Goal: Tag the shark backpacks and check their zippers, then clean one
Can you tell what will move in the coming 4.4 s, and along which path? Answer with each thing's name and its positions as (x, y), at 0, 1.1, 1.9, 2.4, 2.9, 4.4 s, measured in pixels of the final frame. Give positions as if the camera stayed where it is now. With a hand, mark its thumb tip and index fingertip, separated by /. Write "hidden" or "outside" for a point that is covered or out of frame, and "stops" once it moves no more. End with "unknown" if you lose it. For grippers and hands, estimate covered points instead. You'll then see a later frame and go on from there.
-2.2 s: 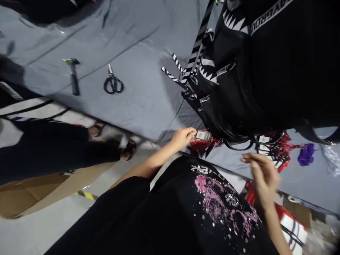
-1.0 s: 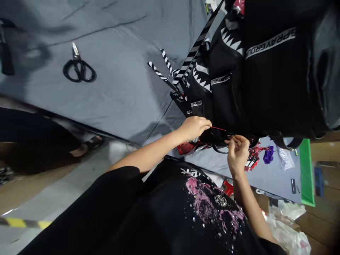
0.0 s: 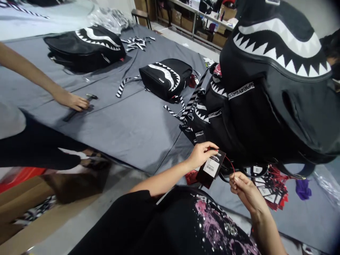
black hang tag with red string: (211, 167) (201, 168) (198, 168) (200, 175) (204, 192) (200, 193)
left hand: (219, 154)/(219, 151) (230, 172)/(231, 173) (230, 172)/(228, 171) (226, 171)/(229, 173) (225, 174)/(227, 173) (225, 172)/(226, 169)
right hand: (236, 177)/(233, 178) (237, 170)/(234, 171) (235, 172)/(233, 173) (233, 171)/(232, 173) (235, 175)/(235, 177) (233, 172)/(232, 172)

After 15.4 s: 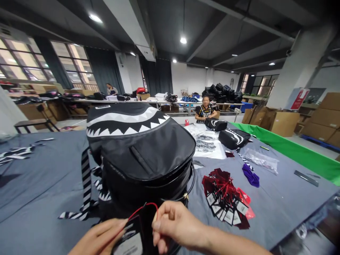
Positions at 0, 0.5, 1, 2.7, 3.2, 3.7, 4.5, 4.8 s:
black hang tag with red string: (129, 242) (136, 247) (142, 251) outside (155, 250) (153, 252) outside (153, 252)
right hand: (150, 226)/(155, 223) (151, 215)/(154, 220) (151, 212)/(153, 216) (143, 228)/(147, 223) (152, 222)/(156, 224) (147, 224)/(152, 229) (150, 223)/(154, 226) (153, 221)/(157, 222)

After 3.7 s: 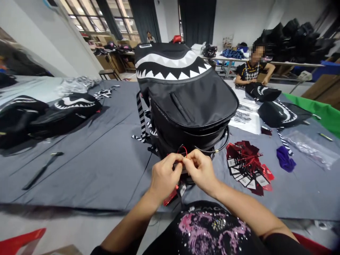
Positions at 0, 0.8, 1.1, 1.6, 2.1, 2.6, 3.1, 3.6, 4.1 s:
black hang tag with red string: (186, 179) (183, 180) (186, 179) (195, 180) (183, 181) (169, 181) (169, 181) hidden hidden
black shark-mouth backpack: (189, 96) (189, 96) (189, 96) (189, 96) (189, 96) (189, 96) (178, 101) (177, 90) (186, 94)
left hand: (179, 162)/(183, 161) (182, 160)/(184, 161) (184, 159)/(185, 160) (192, 162)/(193, 158) (190, 158)/(195, 158) (156, 154)/(157, 147) (160, 104)/(165, 100) (180, 115)/(195, 103) (207, 124)/(229, 113)
right hand: (183, 161)/(186, 165) (185, 161)/(188, 164) (187, 160)/(190, 162) (192, 160)/(197, 163) (196, 155)/(198, 161) (211, 153)/(209, 147) (220, 93)/(212, 91) (239, 108)/(245, 95) (230, 123)/(227, 124)

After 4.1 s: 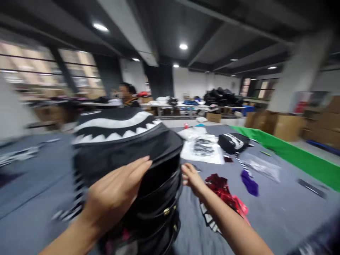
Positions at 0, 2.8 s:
black shark-mouth backpack: (127, 149) (173, 174)
black shark-mouth backpack: (143, 216) outside
right hand: (180, 165)/(182, 165) (173, 200)/(182, 183)

